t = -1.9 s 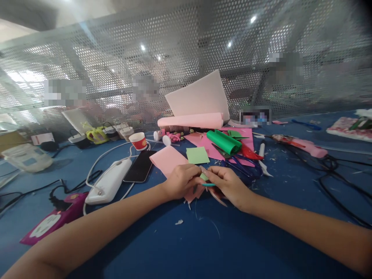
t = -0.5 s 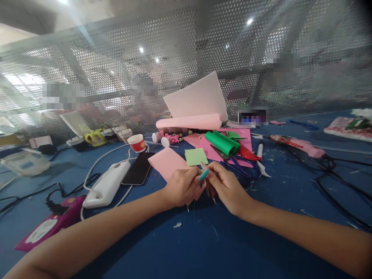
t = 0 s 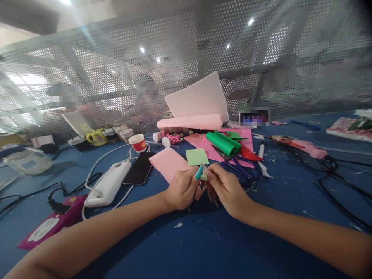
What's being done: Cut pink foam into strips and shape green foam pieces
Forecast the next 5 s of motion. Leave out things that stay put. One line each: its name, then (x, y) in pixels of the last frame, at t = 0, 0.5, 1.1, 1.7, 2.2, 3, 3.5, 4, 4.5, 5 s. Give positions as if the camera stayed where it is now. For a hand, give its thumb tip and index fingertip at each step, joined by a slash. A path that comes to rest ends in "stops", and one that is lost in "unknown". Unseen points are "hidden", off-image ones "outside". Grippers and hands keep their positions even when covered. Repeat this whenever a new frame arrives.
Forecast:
left hand: (201, 175)/(205, 185) (201, 171)/(208, 181) (202, 167)/(206, 179) (202, 168)/(206, 181) (203, 171)/(206, 185) (204, 172)/(204, 189) (204, 175)/(205, 191) (204, 175)/(204, 192) (200, 169)/(201, 180) (222, 203)/(210, 188)
right hand: (205, 173)/(207, 184) (205, 172)/(208, 185) (208, 170)/(210, 185) (209, 171)/(211, 186) (212, 171)/(210, 184) (212, 173)/(212, 186) (211, 173)/(210, 187) (209, 173)/(210, 187) (212, 165)/(214, 180) (224, 160)/(219, 173)

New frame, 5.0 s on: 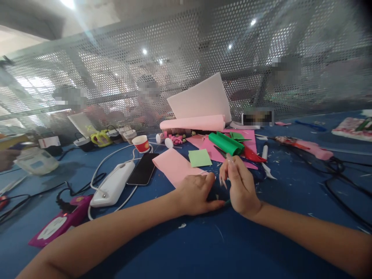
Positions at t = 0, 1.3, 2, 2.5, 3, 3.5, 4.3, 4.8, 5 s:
small light green foam cutout: hidden (214, 173) (208, 176) (208, 180) stops
left hand: (226, 204)/(214, 189) (216, 185)/(204, 179) (208, 180)/(207, 184) (206, 179)/(205, 185) (206, 181)/(204, 188) (205, 177)/(205, 186) (208, 179)/(207, 188) (206, 177)/(205, 187) (206, 176)/(206, 185)
right hand: (228, 161)/(224, 173) (213, 164)/(215, 177) (210, 171)/(210, 184) (209, 172)/(211, 187) (209, 174)/(213, 186) (208, 173)/(210, 186) (211, 175)/(215, 190) stops

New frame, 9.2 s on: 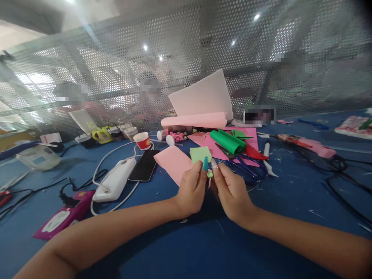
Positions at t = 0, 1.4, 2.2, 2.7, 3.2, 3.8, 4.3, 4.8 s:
small light green foam cutout: (210, 174) (208, 172) (209, 175) (208, 176) (208, 177) (207, 170) (195, 153) (202, 159)
left hand: (206, 167)/(206, 177) (207, 165)/(206, 176) (206, 169)/(207, 179) (207, 178)/(206, 184) (213, 186)/(209, 177) (212, 175)/(202, 174) (195, 150)/(199, 158) (200, 157)/(207, 164)
right hand: (215, 169)/(215, 183) (209, 168)/(211, 180) (211, 171)/(213, 184) (212, 170)/(212, 186) (214, 172)/(213, 184) (216, 159)/(213, 176) stops

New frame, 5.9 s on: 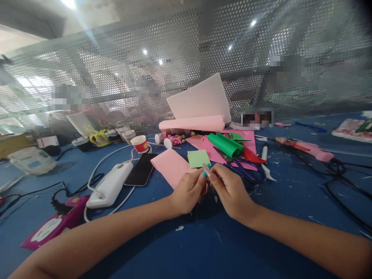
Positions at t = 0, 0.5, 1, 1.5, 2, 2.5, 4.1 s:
light green foam square: (199, 159) (199, 159) (199, 159) (199, 159) (199, 159) (199, 159) (204, 153)
left hand: (207, 171)/(207, 188) (204, 176)/(200, 189) (204, 177)/(200, 188) (206, 175)/(205, 186) (188, 161)/(187, 161) (183, 148)/(183, 147) (193, 151)/(208, 148)
right hand: (208, 173)/(213, 184) (211, 171)/(212, 185) (207, 172)/(211, 186) (208, 170)/(212, 182) (203, 185)/(209, 198) (199, 197)/(199, 203) (201, 199)/(200, 205)

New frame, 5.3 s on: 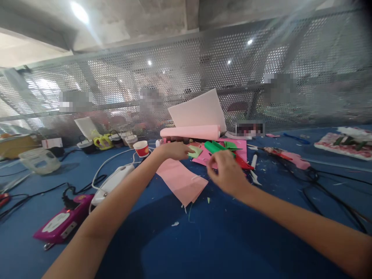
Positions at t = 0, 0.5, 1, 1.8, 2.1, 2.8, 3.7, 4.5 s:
rolled shiny green ribbon: (216, 148) (218, 150) (213, 139) (213, 149) (213, 149) (207, 147) (209, 163) (206, 145)
left hand: (188, 157)/(195, 154) (195, 153)/(201, 148) (209, 156)/(212, 136) (207, 155)/(204, 143) unknown
right hand: (209, 164)/(210, 165) (224, 153)/(224, 148) (224, 143)/(221, 137) (222, 146)/(221, 144) (224, 142)/(222, 140) (224, 144)/(222, 142) (210, 161)/(203, 151) (222, 145)/(220, 143)

